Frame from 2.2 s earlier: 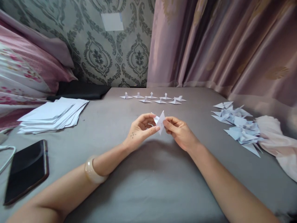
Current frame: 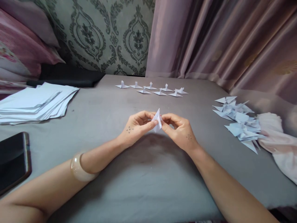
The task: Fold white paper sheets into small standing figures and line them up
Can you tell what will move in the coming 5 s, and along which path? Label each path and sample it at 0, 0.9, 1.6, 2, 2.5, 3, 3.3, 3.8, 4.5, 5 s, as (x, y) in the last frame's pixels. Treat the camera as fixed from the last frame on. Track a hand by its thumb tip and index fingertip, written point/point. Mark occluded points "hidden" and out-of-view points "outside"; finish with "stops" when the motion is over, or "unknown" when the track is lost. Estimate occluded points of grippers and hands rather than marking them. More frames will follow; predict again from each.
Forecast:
left hand: (158, 122)/(156, 121) (158, 121)/(156, 111) (159, 123)/(160, 121) (159, 124)/(160, 122) (162, 123)/(161, 122) (161, 123)/(162, 120) (161, 121)/(162, 121) (163, 124)/(162, 120) (162, 125)/(163, 125) (163, 124)/(164, 124)
right hand: (160, 122)/(158, 123) (159, 121)/(159, 121) (159, 123)/(158, 119) (161, 120)/(159, 121) (163, 120)/(164, 120) (162, 122)/(161, 124) (164, 121)/(163, 125) (163, 120)/(164, 124) (161, 121)/(163, 117) (161, 120)/(161, 118)

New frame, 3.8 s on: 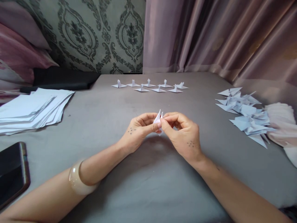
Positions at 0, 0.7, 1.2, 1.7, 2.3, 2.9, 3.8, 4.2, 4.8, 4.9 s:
white folded paper figure: (158, 120) (159, 123) (160, 123) (162, 121) (158, 126) (156, 126) (154, 126) stops
left hand: (163, 125)/(162, 120) (162, 126)/(163, 125) (163, 125)/(164, 124) (163, 125)/(161, 126) (160, 120)/(158, 123) (155, 124)/(152, 118) (150, 128)/(153, 125) (150, 125)/(152, 128) stops
right hand: (163, 121)/(164, 124) (161, 122)/(162, 118) (160, 121)/(160, 118) (161, 121)/(163, 125) (163, 114)/(159, 122) (159, 123)/(160, 121) (160, 128)/(155, 127) (160, 127)/(156, 126) stops

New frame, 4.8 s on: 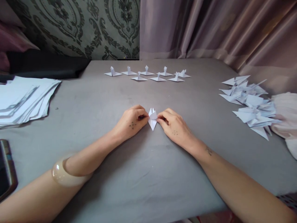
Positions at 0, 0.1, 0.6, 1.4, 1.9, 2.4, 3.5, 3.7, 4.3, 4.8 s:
white folded paper figure: (153, 119) (152, 119) (153, 118) (152, 119) (153, 118) (153, 119) (152, 119) (152, 119) (157, 112) (158, 112)
left hand: (148, 118)/(149, 121) (148, 117)/(148, 121) (147, 118)/(148, 120) (150, 115)/(144, 121) (149, 117)/(146, 120) (147, 119)/(152, 122) (140, 118)/(147, 121) (147, 117)/(147, 118) (155, 116)/(152, 114) (160, 118)/(154, 105)
right hand: (158, 119)/(157, 121) (158, 119)/(157, 121) (158, 117)/(158, 121) (157, 118)/(157, 121) (157, 118)/(157, 121) (162, 117)/(160, 118) (165, 122)/(154, 121) (164, 123)/(154, 122) (155, 120)/(160, 104) (162, 111)/(162, 109)

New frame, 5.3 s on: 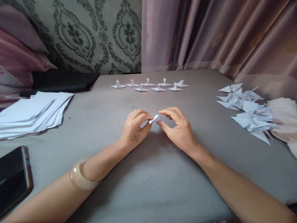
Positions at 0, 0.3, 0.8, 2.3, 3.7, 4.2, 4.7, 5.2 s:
white folded paper figure: (154, 119) (155, 123) (153, 122) (152, 122) (153, 122) (154, 127) (154, 127) (155, 125)
left hand: (152, 120)/(154, 121) (152, 123)/(153, 125) (150, 127)/(151, 129) (151, 125)/(147, 128) (144, 126)/(149, 124) (148, 128)/(150, 123) (150, 131)/(150, 127) (153, 124)/(157, 126)
right hand: (160, 121)/(159, 115) (162, 123)/(157, 125) (159, 126)/(156, 128) (156, 123)/(158, 127) (161, 125)/(158, 121) (158, 131)/(157, 135) (156, 132)/(154, 125) (160, 126)/(156, 126)

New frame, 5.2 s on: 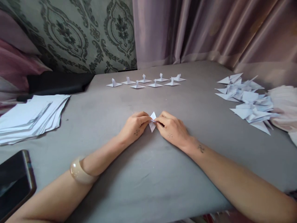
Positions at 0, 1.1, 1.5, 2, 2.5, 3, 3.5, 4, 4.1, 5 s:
left hand: (150, 120)/(154, 122) (144, 121)/(145, 113) (157, 123)/(155, 116) (156, 120)/(154, 119) (154, 119)/(153, 119) (153, 119)/(154, 119) (153, 118)/(156, 118) stops
right hand: (157, 122)/(153, 123) (167, 115)/(164, 109) (165, 116)/(164, 111) (159, 118)/(158, 115) (158, 119)/(157, 117) (157, 121)/(156, 119) (153, 115)/(155, 120) (153, 115)/(155, 120) (153, 115)/(156, 120) (155, 117)/(158, 121)

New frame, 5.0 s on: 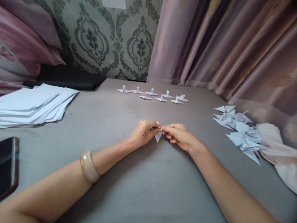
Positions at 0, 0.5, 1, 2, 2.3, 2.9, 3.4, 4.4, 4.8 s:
white folded paper figure: (159, 133) (159, 133) (159, 132) (156, 127) (155, 127) (157, 129) (157, 132) stops
left hand: (160, 130)/(162, 132) (162, 129)/(162, 133) (161, 129)/(162, 131) (155, 129)/(149, 132) (147, 126)/(149, 125) (154, 131)/(153, 133) (158, 129)/(157, 130) (156, 130)/(159, 131) (157, 130)/(159, 131)
right hand: (161, 129)/(163, 133) (162, 130)/(165, 133) (163, 131)/(166, 134) (168, 127)/(168, 130) (167, 130)/(165, 132) (161, 133)/(160, 132) (161, 130)/(159, 129) (160, 127)/(160, 133) (159, 129)/(162, 132)

